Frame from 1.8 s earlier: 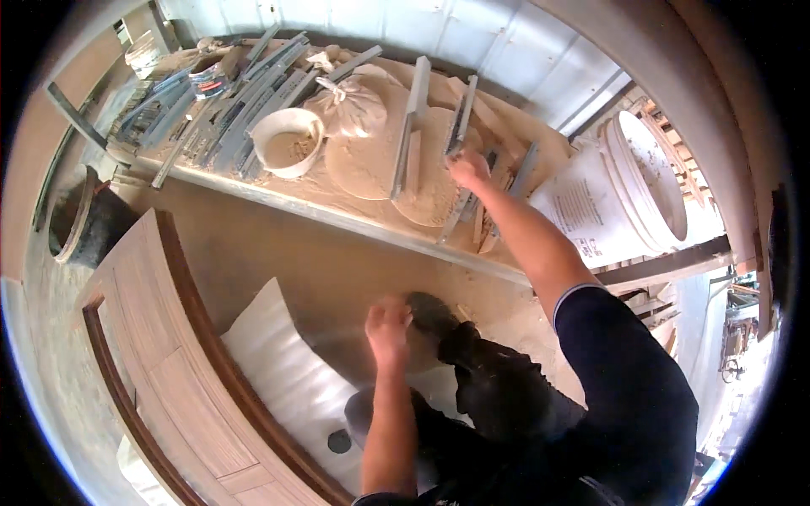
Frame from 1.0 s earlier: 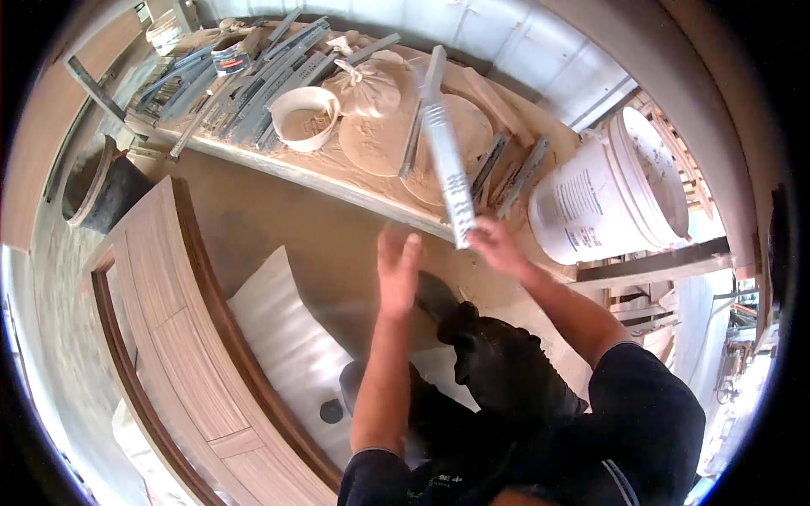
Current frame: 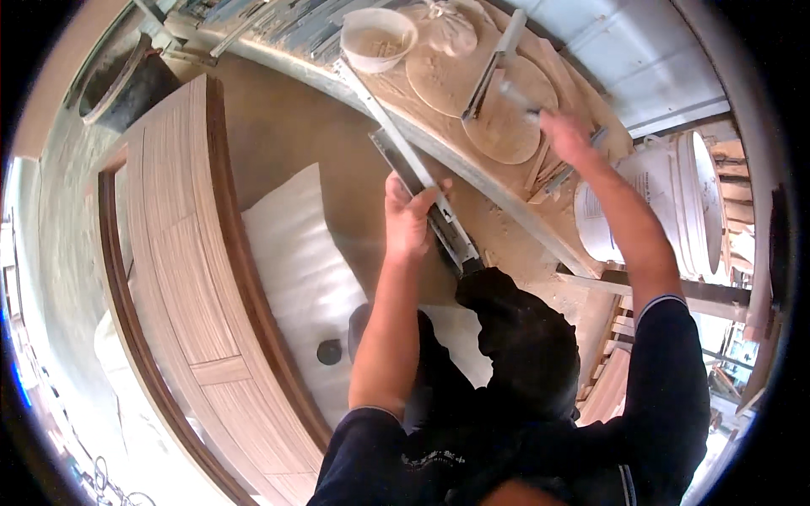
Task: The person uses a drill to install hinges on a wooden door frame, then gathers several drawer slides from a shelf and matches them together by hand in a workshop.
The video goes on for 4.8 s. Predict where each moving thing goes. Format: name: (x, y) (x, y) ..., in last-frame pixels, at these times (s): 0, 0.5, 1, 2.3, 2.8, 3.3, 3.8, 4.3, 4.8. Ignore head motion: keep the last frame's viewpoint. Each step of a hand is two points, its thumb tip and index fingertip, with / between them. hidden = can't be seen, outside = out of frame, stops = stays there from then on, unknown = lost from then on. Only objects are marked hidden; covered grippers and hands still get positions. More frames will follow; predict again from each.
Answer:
metal drawer slide: (411, 171) (411, 163) (423, 162) (396, 195) (434, 205) (446, 204) (430, 202) (383, 188) (372, 180)
perforated metal drawer slide: (542, 118) (454, 178) (450, 181) (510, 126) (479, 180) (471, 186) (449, 187) (374, 180) (376, 167)
left hand: (438, 192)/(424, 173) (438, 180)/(423, 163) (449, 192)/(437, 166) (355, 182)/(416, 177) (432, 206)/(422, 151) (454, 216)/(454, 158) (454, 192)/(433, 157) (397, 172)/(376, 152) (399, 170)/(369, 155)
right hand: (549, 127)/(547, 122) (447, 130)/(446, 132) (448, 147)/(449, 148) (509, 122)/(513, 117) (472, 139)/(475, 143) (461, 129)/(467, 144) (457, 143)/(454, 133) (496, 204)/(468, 222) (491, 193)/(460, 206)

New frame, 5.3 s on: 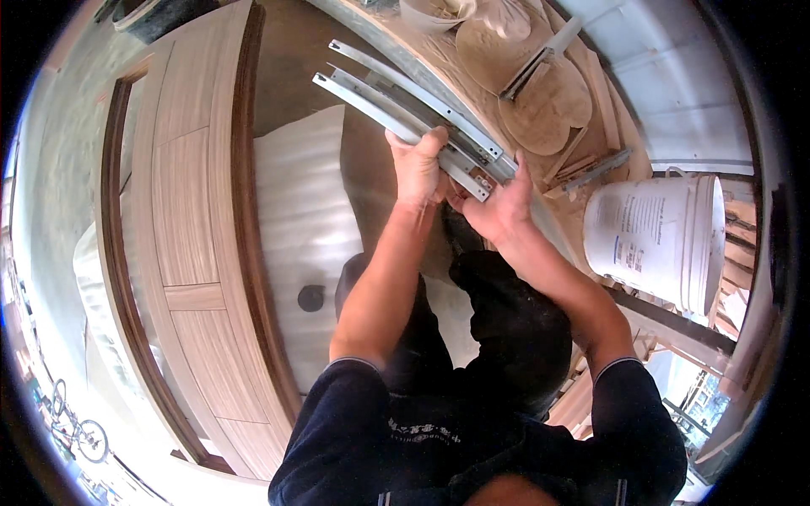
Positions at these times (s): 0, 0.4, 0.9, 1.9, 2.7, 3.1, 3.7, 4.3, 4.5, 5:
left hand: (440, 128)/(414, 103) (441, 130)/(422, 105) (443, 129)/(416, 105) (461, 156)/(430, 115) (646, 460)/(728, 280) unknown
right hand: (516, 152)/(474, 138) (507, 148)/(469, 134) (511, 155)/(479, 141) (537, 195)/(548, 130) (631, 452)/(747, 305) unknown

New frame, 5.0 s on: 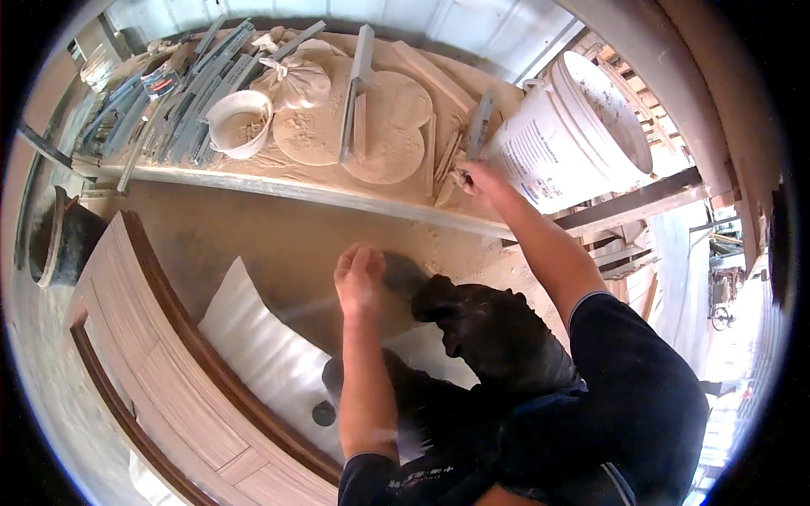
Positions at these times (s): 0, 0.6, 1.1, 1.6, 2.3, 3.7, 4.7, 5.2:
dusty gray drawer slide: (356, 91) (356, 91) (356, 91) (366, 77) (403, 98) (382, 275) (340, 237) (273, 252)
left hand: (365, 249)/(365, 245) (355, 255)/(356, 252) (361, 258)/(361, 257) (374, 256)/(364, 250) (350, 259)/(354, 260) (374, 346)/(385, 316) (357, 284)/(354, 254) (318, 286)/(306, 260)
right hand: (458, 165)/(460, 168) (447, 174)/(445, 171) (387, 161)/(398, 142) (353, 155)/(360, 163) (418, 136)/(416, 150) (384, 130)/(381, 142) (466, 173)/(467, 175) (360, 142)/(356, 131)

